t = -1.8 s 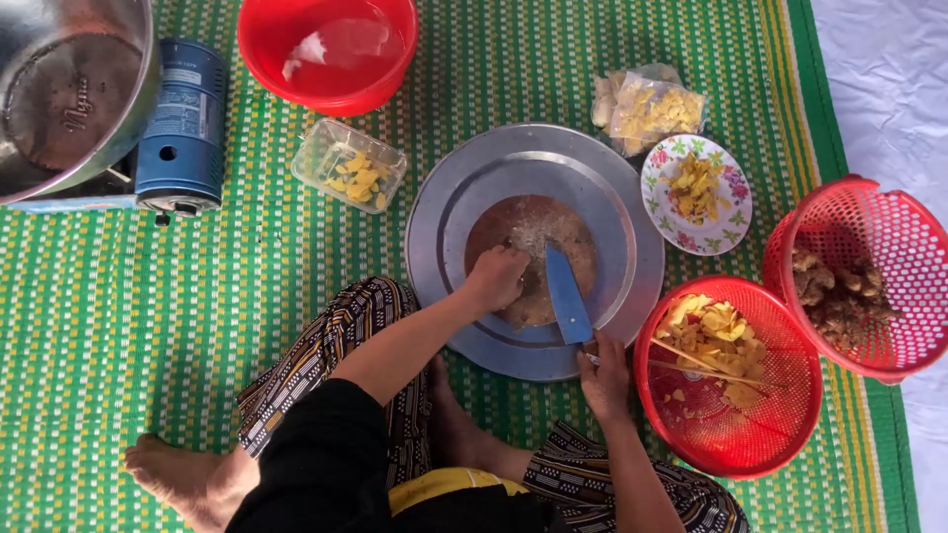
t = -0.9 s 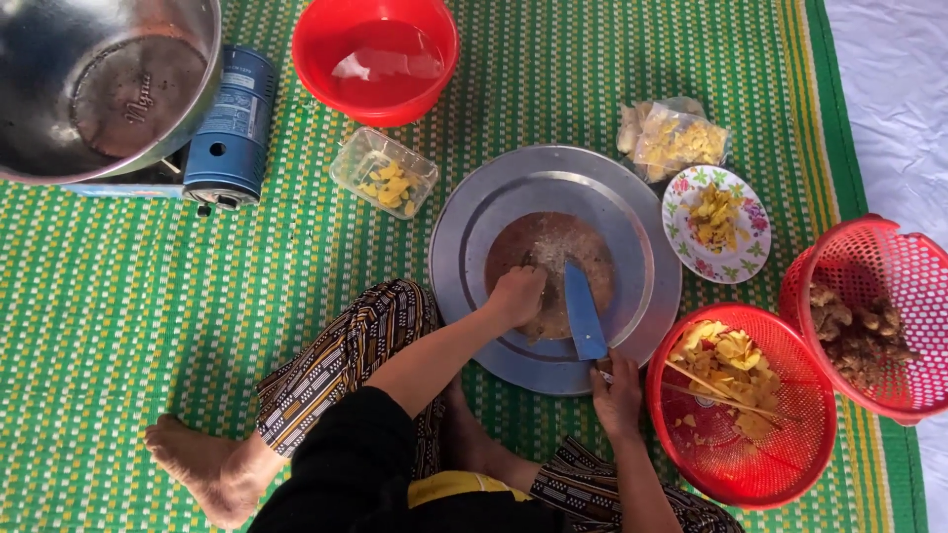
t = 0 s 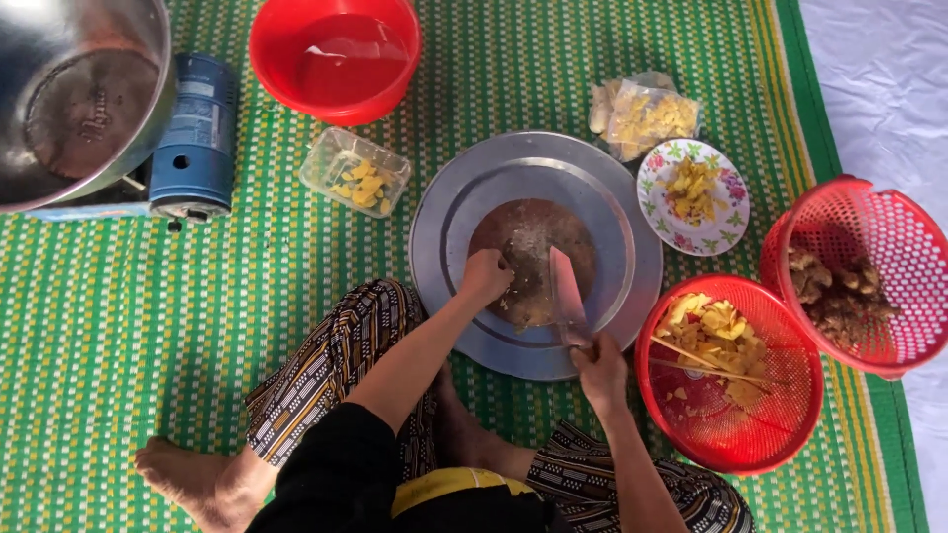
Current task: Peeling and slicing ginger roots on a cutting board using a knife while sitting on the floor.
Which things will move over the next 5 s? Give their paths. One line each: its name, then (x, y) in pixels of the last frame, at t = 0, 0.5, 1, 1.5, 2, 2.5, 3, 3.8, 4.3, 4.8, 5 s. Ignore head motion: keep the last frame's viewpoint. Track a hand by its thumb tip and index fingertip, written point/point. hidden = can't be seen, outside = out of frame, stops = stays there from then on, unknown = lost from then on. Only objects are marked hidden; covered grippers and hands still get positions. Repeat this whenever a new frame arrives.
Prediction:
kitchen knife with wooden handle: (569, 308) (526, 295) (527, 293) (522, 296) (520, 291) (519, 289) (557, 312) (553, 318) (532, 307) (522, 303) (514, 299)
left hand: (507, 268)/(505, 270) (503, 268)/(502, 281) (504, 272)/(502, 280) (500, 273)/(500, 280) (500, 271)/(501, 278) (503, 274)/(499, 280) (506, 272)/(508, 270) (411, 189)/(410, 190) (409, 176)/(440, 135) (682, 305)/(673, 308) (668, 299)/(666, 293)
right hand: (576, 351)/(587, 335) (536, 339)/(535, 325) (533, 342)/(532, 306) (527, 344)/(520, 310) (530, 336)/(519, 310) (525, 333)/(516, 303) (558, 340)/(568, 307) (558, 345)/(569, 317) (534, 340)/(546, 304) (535, 341)/(538, 305) (524, 342)/(529, 302)

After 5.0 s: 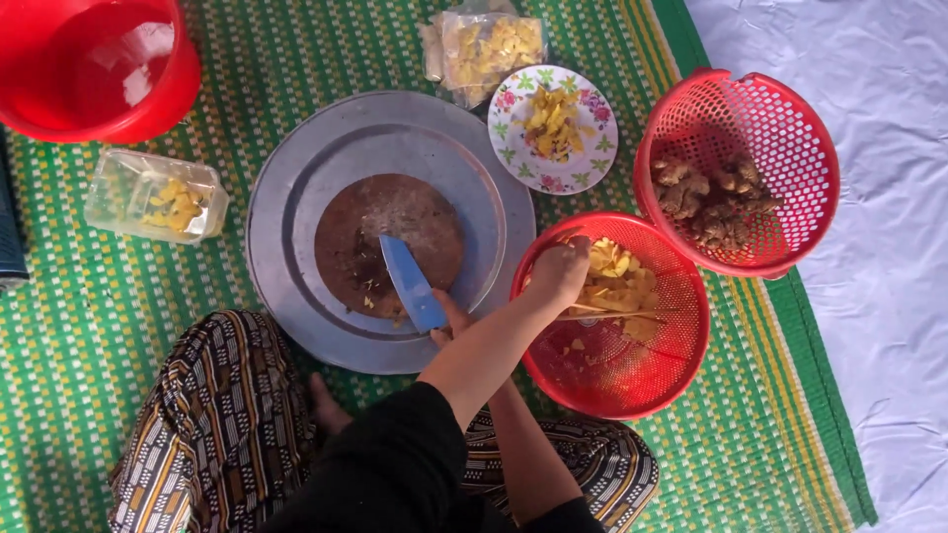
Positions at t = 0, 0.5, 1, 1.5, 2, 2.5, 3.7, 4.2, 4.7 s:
kitchen knife with wooden handle: (418, 293) (421, 281) (456, 306) (463, 304) (455, 296) (407, 264) (392, 257) (387, 261) (389, 252)
long peeled ginger piece: hidden (590, 265) (411, 251) (363, 241) (384, 257) (381, 254) (374, 257) stops
left hand: (581, 258)/(580, 249) (600, 247)/(594, 232) (388, 241)/(404, 248) (345, 238)/(366, 238) (381, 254)/(377, 246) (377, 255)/(372, 248) (381, 256)/(373, 264) stops
right hand: (438, 336)/(434, 292) (444, 335)/(458, 320) (460, 329)/(472, 299) (467, 330)/(476, 302) (454, 304)/(456, 285) (425, 302)/(426, 271) (410, 295)/(416, 277) (408, 298)/(411, 280) (409, 293)/(412, 270)

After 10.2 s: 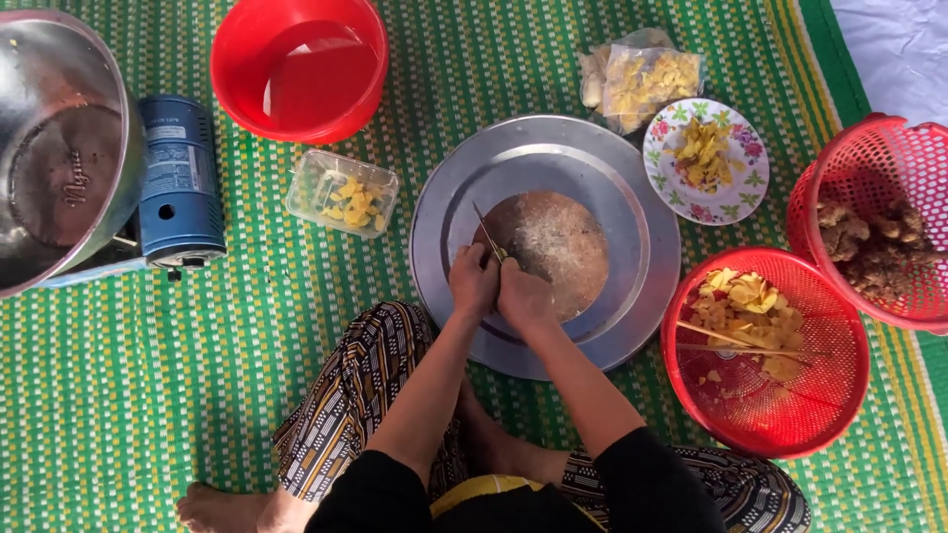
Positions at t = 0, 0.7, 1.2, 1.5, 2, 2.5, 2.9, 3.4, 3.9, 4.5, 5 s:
kitchen knife with wooden handle: (495, 247) (504, 256) (507, 270) (507, 270) (507, 267) (497, 247) (500, 248) (508, 246) (502, 264) (498, 248) (500, 248)
right hand: (514, 287)/(514, 261) (523, 291)/(524, 266) (527, 309)/(528, 286) (526, 306)/(528, 286) (525, 304)/(526, 280) (517, 290)/(519, 266) (519, 291)/(520, 264) (526, 289)/(530, 259) (526, 304)/(525, 278) (521, 286)/(521, 260) (521, 288)/(522, 261)

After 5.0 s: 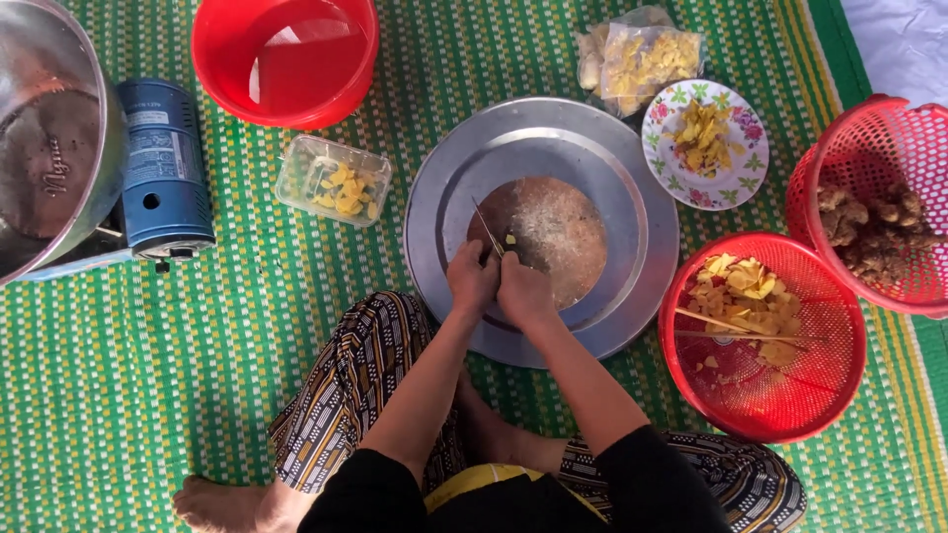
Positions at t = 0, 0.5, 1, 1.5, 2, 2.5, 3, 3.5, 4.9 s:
kitchen knife with wooden handle: (493, 240) (499, 245) (497, 259) (491, 243) (492, 246) (507, 240) (497, 260) stops
right hand: (514, 280)/(515, 253) (518, 286)/(522, 260) (518, 300)/(519, 274) (511, 281)/(512, 254) (513, 286)/(516, 258) (524, 280)/(526, 257) (521, 303)/(520, 271) (518, 289)/(515, 261) (520, 298)/(517, 269)

